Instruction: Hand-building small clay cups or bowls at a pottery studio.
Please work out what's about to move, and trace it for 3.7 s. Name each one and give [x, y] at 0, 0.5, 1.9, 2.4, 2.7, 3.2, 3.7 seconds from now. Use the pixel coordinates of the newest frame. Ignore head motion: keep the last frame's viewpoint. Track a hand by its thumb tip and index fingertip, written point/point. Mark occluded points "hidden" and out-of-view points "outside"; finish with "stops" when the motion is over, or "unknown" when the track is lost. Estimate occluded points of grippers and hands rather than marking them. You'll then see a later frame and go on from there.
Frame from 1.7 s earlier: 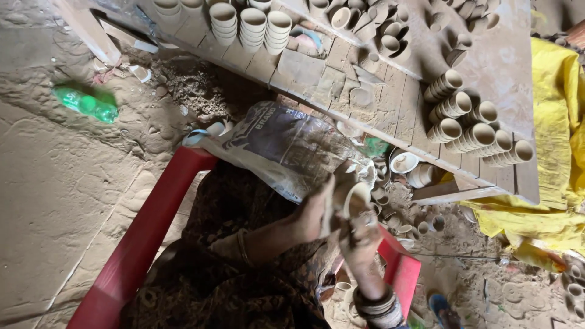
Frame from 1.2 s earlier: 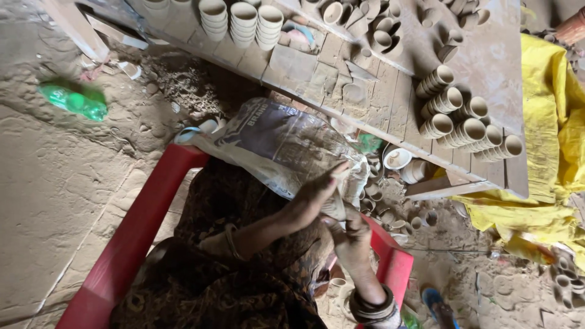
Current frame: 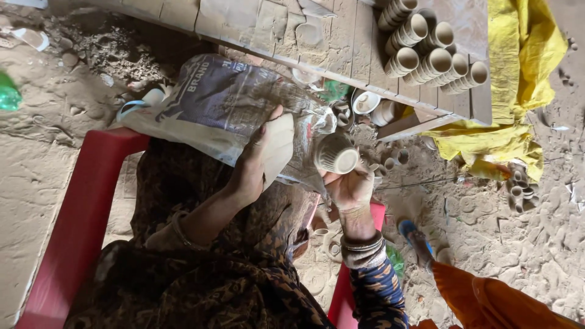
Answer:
small ribbed clay cup: [336, 155] [343, 170] [303, 170] [335, 151] [336, 161] [322, 171] hidden
piece of sandpaper: [278, 146] [284, 147] [296, 138] outside [306, 137] [307, 173] hidden
left hand: [259, 128]/[278, 108] [270, 141]/[285, 114] [276, 147]/[301, 120] outside [317, 157]/[326, 120] [327, 179]/[337, 154] [340, 185]/[352, 157]
right hand: [357, 152]/[343, 141] [372, 155]/[353, 151] [291, 198]/[316, 149] [357, 156]/[338, 135] [359, 142]/[328, 144] [325, 164]/[331, 153] [324, 173]/[327, 158]

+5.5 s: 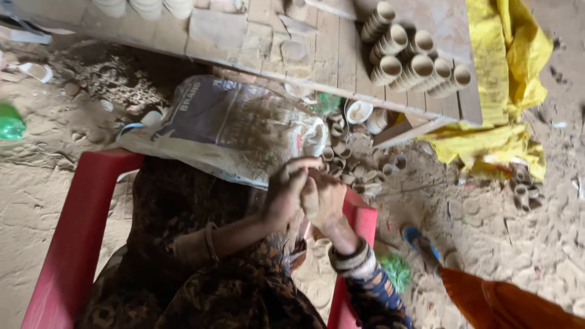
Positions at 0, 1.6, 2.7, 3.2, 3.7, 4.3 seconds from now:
small ribbed clay cup: [313, 190] [326, 181] [326, 184] [317, 185] [313, 189] [336, 166]
piece of sandpaper: hidden [272, 177] [298, 189] [295, 198] [295, 183] [330, 157]
left hand: [303, 173]/[317, 171] [278, 145]/[291, 153] [330, 199]/[332, 196] [326, 203]/[323, 192] [308, 198]/[314, 195] [333, 172]/[352, 146]
right hand: [307, 184]/[305, 188] [351, 169]/[320, 166] [338, 173]/[328, 165] [319, 177]/[320, 167] [326, 173]/[305, 181] [356, 160]/[343, 153]

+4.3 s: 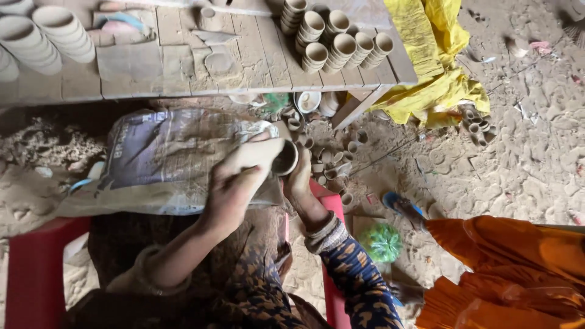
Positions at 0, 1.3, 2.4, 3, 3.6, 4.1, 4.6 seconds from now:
small ribbed clay cup: [284, 157] [277, 170] [292, 165] [282, 170] [281, 173] [275, 170] [290, 164]
piece of sandpaper: [256, 157] [258, 188] hidden [258, 187] [261, 184] [259, 188] [275, 168]
left hand: [265, 171]/[274, 139] [268, 188]/[275, 177] [155, 72]/[152, 52] [278, 197]/[286, 187] [275, 195]/[277, 182] [276, 202]/[275, 182] [290, 181]/[293, 177]
right hand: [301, 146]/[288, 142] [289, 160]/[275, 153] [305, 154]/[282, 155] [290, 154]/[279, 155] [282, 167]/[276, 157] [281, 159]/[274, 153] [277, 169]/[286, 151]

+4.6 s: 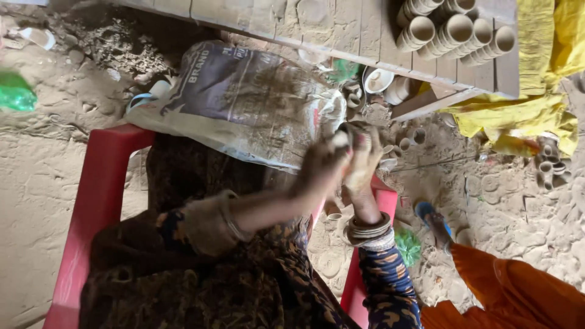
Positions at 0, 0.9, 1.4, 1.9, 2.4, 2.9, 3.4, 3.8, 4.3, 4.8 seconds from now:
small ribbed clay cup: [352, 142] [355, 159] [341, 161] [336, 164] [341, 150] [338, 149] [397, 122] [346, 133] [374, 153] [381, 155]
piece of sandpaper: [337, 142] [298, 130] [283, 146] [326, 182] [326, 156] [323, 174] [288, 101] [300, 116] [231, 74] [196, 64]
left hand: [349, 160]/[352, 157] [308, 128]/[319, 123] [293, 144]/[300, 129] [340, 174]/[333, 160] [340, 167]/[343, 160] [341, 173]/[347, 164] [294, 92]/[300, 98] [295, 116]/[313, 94] [203, 60]/[225, 42] unknown
right hand: [337, 144]/[352, 127] [374, 137]/[342, 140] [358, 141]/[335, 136] [332, 149]/[336, 140] [349, 148]/[343, 133] [347, 139]/[345, 134] [369, 126]/[387, 111] [353, 130]/[366, 115] [392, 137]/[361, 126] [393, 140]/[367, 135]

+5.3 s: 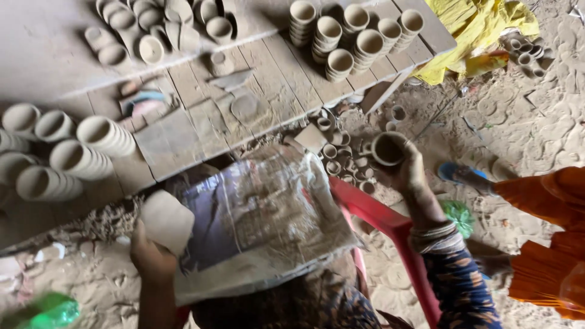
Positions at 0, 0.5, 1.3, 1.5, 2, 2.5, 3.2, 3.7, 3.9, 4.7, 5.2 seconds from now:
small ribbed clay cup: [388, 149] [358, 63] [348, 55] stops
piece of sandpaper: [167, 221] [157, 225] [164, 231] [180, 221] [183, 205] [196, 209] [205, 222] [202, 224] [201, 217] [205, 206] [212, 204]
small ribbed clay cup: [232, 26] [232, 26] [232, 26] [232, 26] [232, 26] [232, 26] [232, 26] [255, 28] [251, 36] [244, 82] [241, 91]
small ribbed clay cup: [218, 29] [218, 29] [218, 29] [218, 29] [218, 29] [218, 29] [218, 29] [241, 29] [245, 52] [240, 102] [227, 102]
left hand: [139, 228]/[144, 212] [119, 223]/[139, 214] [128, 227]/[148, 221] [163, 231]/[157, 222] [148, 203]/[168, 187] [165, 205]/[182, 196] [173, 216]/[189, 211] [169, 220]/[186, 215] [169, 211]/[190, 206] [174, 200]/[192, 194] [180, 199]/[201, 192]
right hand: [397, 138]/[385, 131] [367, 68]/[368, 67] [365, 71]/[365, 80] [356, 94]/[358, 97] [305, 110]/[305, 113] [255, 100]/[259, 101] [247, 49]/[252, 15] [260, 43]/[269, 34] [276, 51]/[268, 50] [266, 89]/[252, 92] [243, 99]/[239, 102]

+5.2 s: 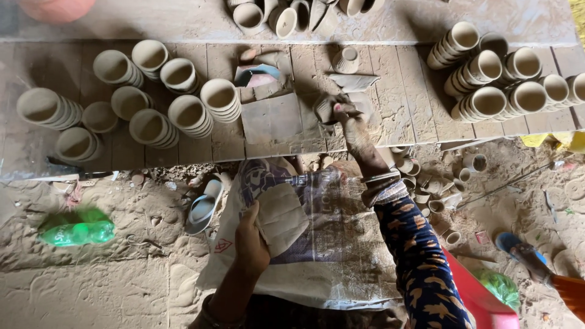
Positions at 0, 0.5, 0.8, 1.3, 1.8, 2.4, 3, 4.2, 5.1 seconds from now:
piece of sandpaper: [281, 218] [269, 196] [287, 208] [296, 218] [291, 215] [287, 210] [290, 210] [309, 250] [324, 290]
small ribbed clay cup: [357, 111] [291, 203] [310, 236] [325, 261] [377, 298] [389, 300] [403, 280] [319, 283] hidden
small ribbed clay cup: [327, 110] [339, 111] stops
left hand: [252, 204]/[271, 200] [245, 197]/[264, 179] [263, 212]/[285, 192] [271, 220]/[297, 199] [265, 212]/[283, 193] [261, 217]/[272, 191] [265, 217]/[276, 196] [295, 228]/[313, 224] [277, 229]/[297, 211]
right hand: [343, 110]/[333, 108] [306, 212]/[302, 199] [300, 242]/[326, 203] [311, 260]/[345, 214] [399, 253]/[349, 227] [396, 223]/[355, 246] [400, 224]/[364, 240] [315, 223]/[324, 228] [301, 244]/[303, 231]

